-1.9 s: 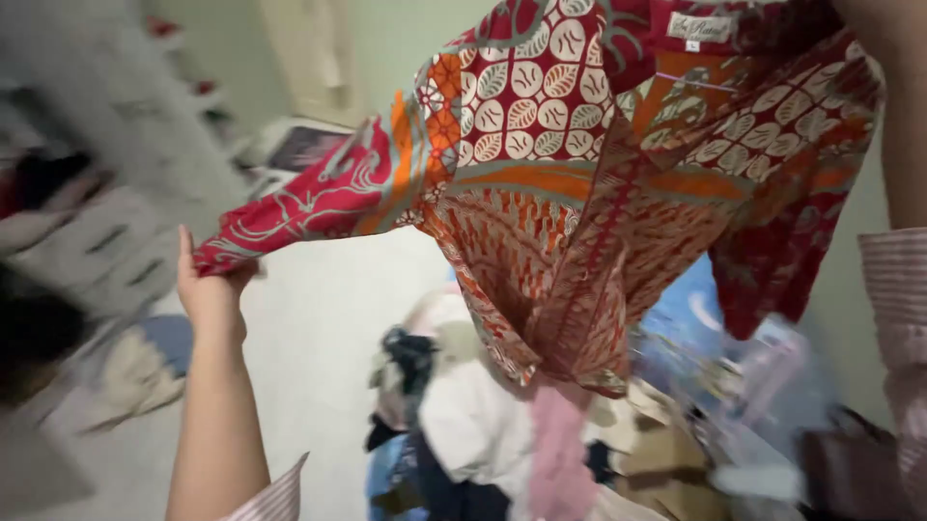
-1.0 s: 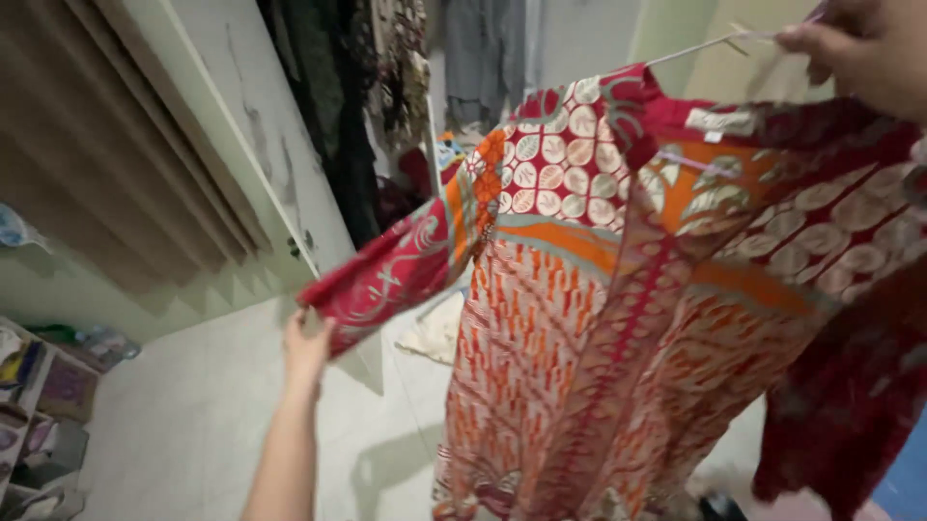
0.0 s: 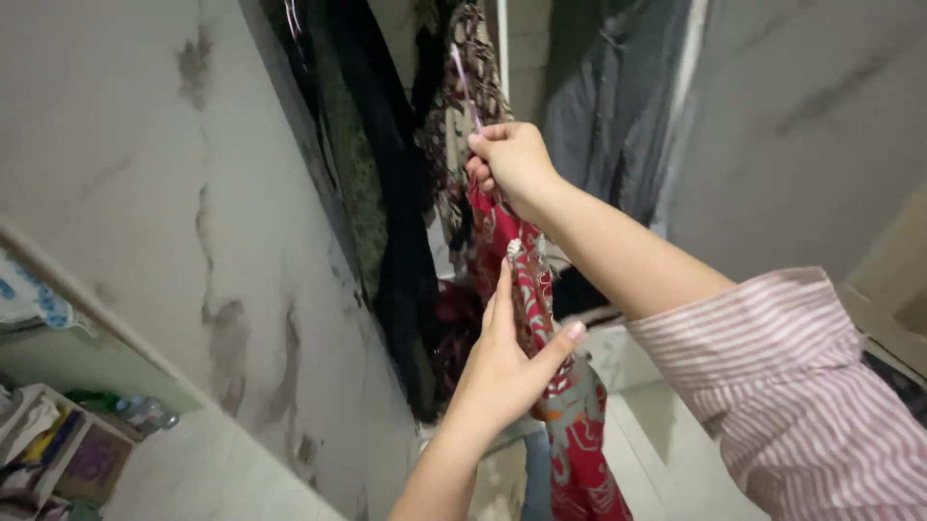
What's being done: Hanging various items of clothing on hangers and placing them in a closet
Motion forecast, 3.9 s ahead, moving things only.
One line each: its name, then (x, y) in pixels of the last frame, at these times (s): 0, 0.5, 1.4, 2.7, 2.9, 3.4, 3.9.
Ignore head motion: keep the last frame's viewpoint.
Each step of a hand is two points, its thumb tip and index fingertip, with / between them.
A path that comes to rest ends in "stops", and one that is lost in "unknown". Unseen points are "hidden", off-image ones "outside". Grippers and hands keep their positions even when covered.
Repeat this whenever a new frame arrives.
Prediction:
red and orange batik shirt: (543, 355) (478, 262) (429, 132) (428, 159) (436, 169) (401, 197) hidden
thin lilac wire hanger: (482, 152) (435, 65) hidden hidden hidden hidden hidden
brown and cream patterned shirt: (466, 87) (466, 87) (498, 103) (477, 143) (484, 162) (442, 151) hidden
left hand: (576, 328)/(507, 258) (458, 135)/(439, 109) outside (465, 298)/(464, 303) (473, 301)/(457, 277) unknown
right hand: (472, 139)/(475, 151) (427, 59)/(427, 59) (456, 74)/(455, 57) (514, 318)/(502, 308) (532, 287)/(523, 285) (753, 463)/(812, 443) unknown

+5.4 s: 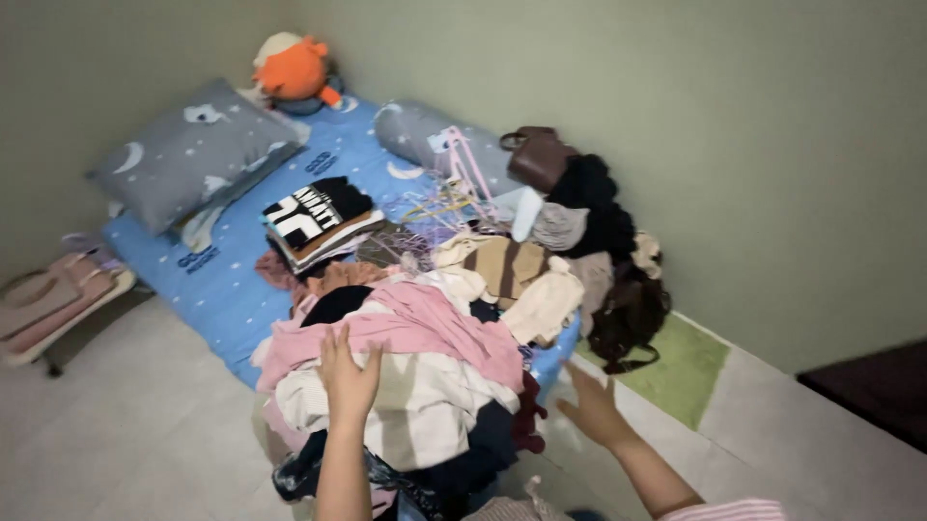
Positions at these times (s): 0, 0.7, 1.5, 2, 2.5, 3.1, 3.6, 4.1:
pink collared shirt: (413, 330) (413, 330) (400, 311) (307, 177) (298, 129) (256, 251) (325, 309) (372, 331)
left hand: (377, 346)/(345, 325) (361, 413)/(339, 416) (423, 349)/(384, 351) (333, 243)/(257, 207) (17, 131)/(3, 114) (13, 181)/outside (192, 359)/(167, 346) (289, 378)/(281, 368)
right hand: (557, 399)/(563, 358) (499, 369)/(484, 365) (385, 254)/(375, 251) outside outside outside (392, 132)/(357, 111) (421, 236)/(406, 221)

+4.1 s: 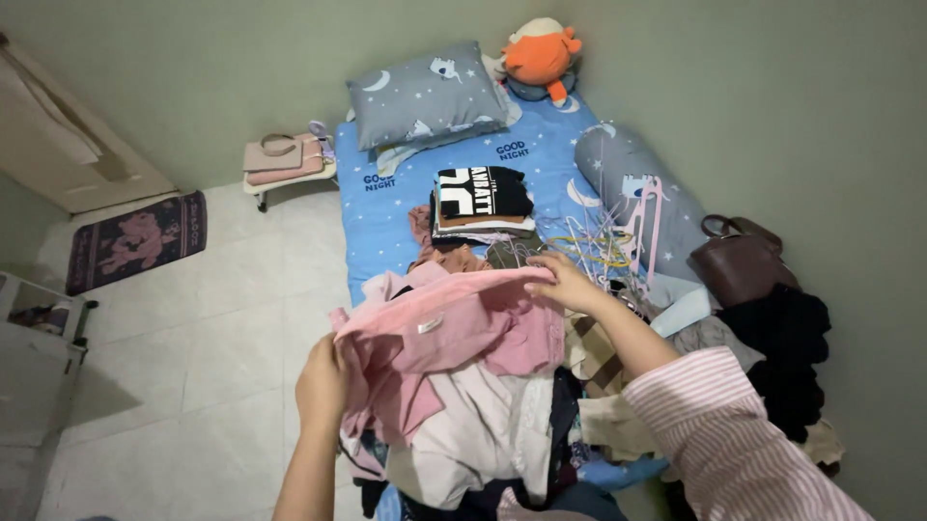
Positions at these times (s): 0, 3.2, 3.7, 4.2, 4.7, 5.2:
pink collared shirt: (442, 340) hidden hidden (406, 366) stops
thin lilac wire hanger: hidden (643, 344) (675, 345) (661, 353) (667, 353) (671, 344)
right hand: (530, 289)/(527, 266) (707, 276)/(698, 282) (694, 278)/(684, 289) (672, 306)/(662, 316) (678, 310)/(673, 312) (655, 305)/(657, 302)

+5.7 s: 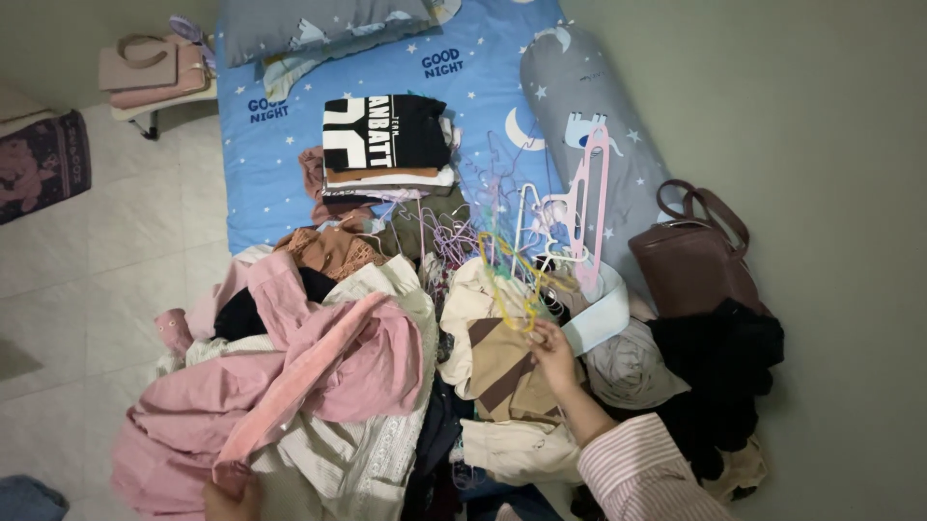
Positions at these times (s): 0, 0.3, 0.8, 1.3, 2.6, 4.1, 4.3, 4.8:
pink collared shirt: (272, 379) (272, 379) (273, 377) (273, 377) (273, 377) (237, 421) (141, 486) outside
thin lilac wire hanger: (547, 355) (550, 368) (557, 363) (533, 342) (632, 339) (280, 406) (224, 405) (57, 483)
yellow hanger: (507, 282) (515, 286) (516, 272) (491, 288) (472, 272) (441, 364) stops
green hanger: (507, 249) (512, 260) (509, 254) (476, 248) (448, 228) (404, 292) stops
left hand: (249, 478)/(226, 481) (254, 479)/(228, 482) (329, 414)/(315, 446) (509, 314)/(508, 320) (423, 280)/(428, 285) (66, 490)/(31, 492) outside outside
right hand: (525, 341)/(534, 322) (537, 340)/(548, 321) (540, 321)/(545, 306) (522, 338)/(529, 317) (605, 348)/(609, 344) (235, 428)/(245, 423) (117, 429)/(147, 420) outside

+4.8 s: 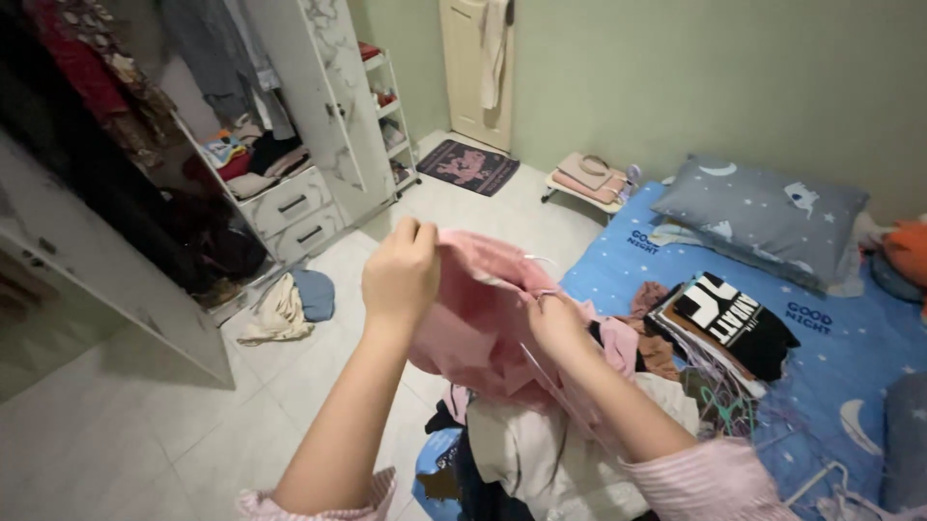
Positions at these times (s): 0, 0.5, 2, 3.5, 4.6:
pink collared shirt: (485, 318) (523, 319) (518, 261) (542, 431) (544, 436)
thin lilac wire hanger: (536, 318) (597, 251) (579, 170) (552, 362) (552, 362)
left hand: (426, 249)/(427, 245) (475, 257)/(483, 201) (368, 202)/(360, 210) (551, 463)/(544, 458) (554, 471)/(553, 467)
right hand: (525, 296)/(535, 314) (554, 247)/(562, 260) (706, 198)/(737, 197) (581, 458)/(584, 452) (575, 481)/(576, 477)

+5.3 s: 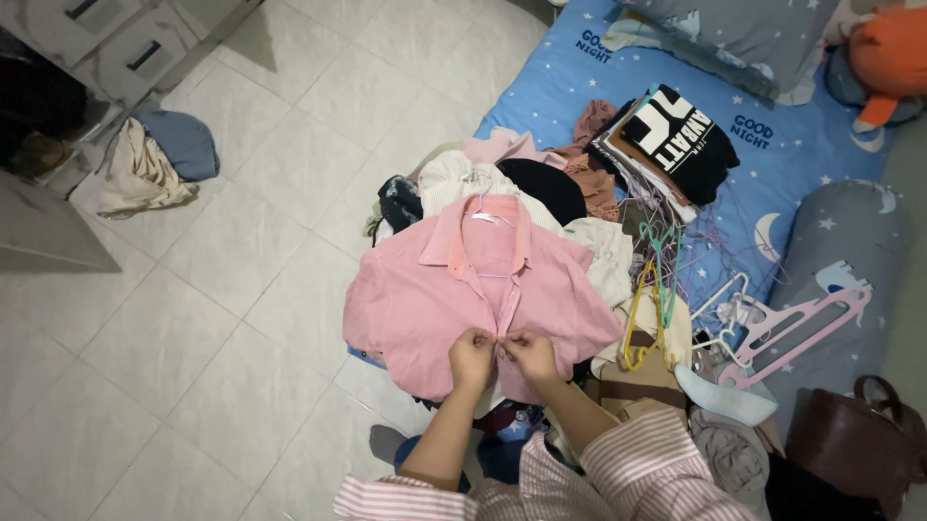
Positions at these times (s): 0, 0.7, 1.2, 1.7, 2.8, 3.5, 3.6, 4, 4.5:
pink collared shirt: (481, 297) (479, 297) (477, 297) (478, 298) (478, 298) (477, 306) (473, 302) (467, 300) (412, 278)
thin lilac wire hanger: (485, 224) (485, 224) (485, 224) (485, 224) (485, 224) (485, 224) (485, 224) (488, 218) (456, 145)
left hand: (492, 339)/(490, 336) (492, 341)/(492, 339) (493, 337)/(490, 340) (486, 339)/(486, 343) (485, 345)/(489, 347) (445, 296)/(441, 291) (421, 270)/(417, 256) (413, 274)/(389, 251) (297, 265)/(282, 252)
right hand: (498, 337)/(502, 338) (499, 341)/(500, 338) (496, 338)/(496, 337) (491, 342)/(493, 341) (497, 341)/(496, 338) (506, 268)/(511, 260) (501, 252)/(504, 238) (491, 229)/(502, 202) (449, 161)/(469, 163)

